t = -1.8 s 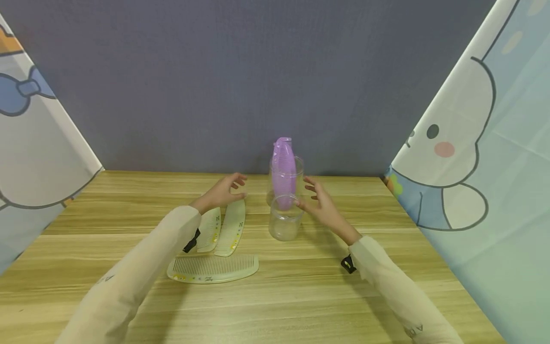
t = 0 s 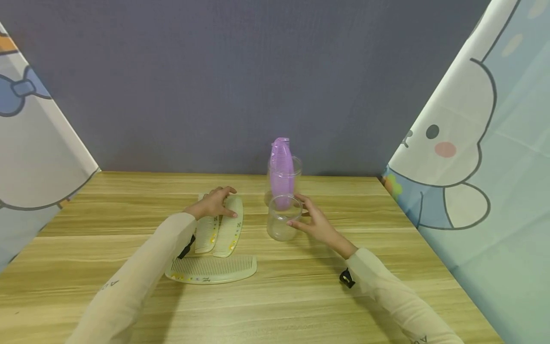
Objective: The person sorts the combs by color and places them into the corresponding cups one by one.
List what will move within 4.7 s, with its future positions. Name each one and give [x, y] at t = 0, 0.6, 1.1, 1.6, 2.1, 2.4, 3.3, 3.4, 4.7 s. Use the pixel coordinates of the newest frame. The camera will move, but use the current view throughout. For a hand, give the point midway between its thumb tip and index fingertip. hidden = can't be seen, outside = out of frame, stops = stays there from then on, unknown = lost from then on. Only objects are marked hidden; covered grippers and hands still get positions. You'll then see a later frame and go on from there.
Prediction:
cream comb with yellow decoration: [229, 226] [230, 224] [230, 223] [230, 220] [230, 216] [231, 213] [241, 188] [242, 185] hidden
left hand: [233, 205] [234, 201] [233, 196] [232, 193] [232, 188] [233, 182] [236, 158] [236, 155] unknown

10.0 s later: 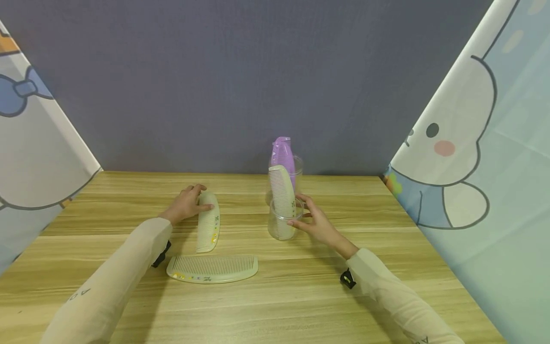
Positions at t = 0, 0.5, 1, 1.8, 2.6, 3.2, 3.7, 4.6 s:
cream comb with yellow decoration: [208, 223] [208, 222] [208, 222] [208, 219] [209, 213] [213, 200] [215, 191] hidden
left hand: [204, 198] [206, 199] [206, 198] [204, 192] [204, 183] [204, 168] [205, 158] unknown

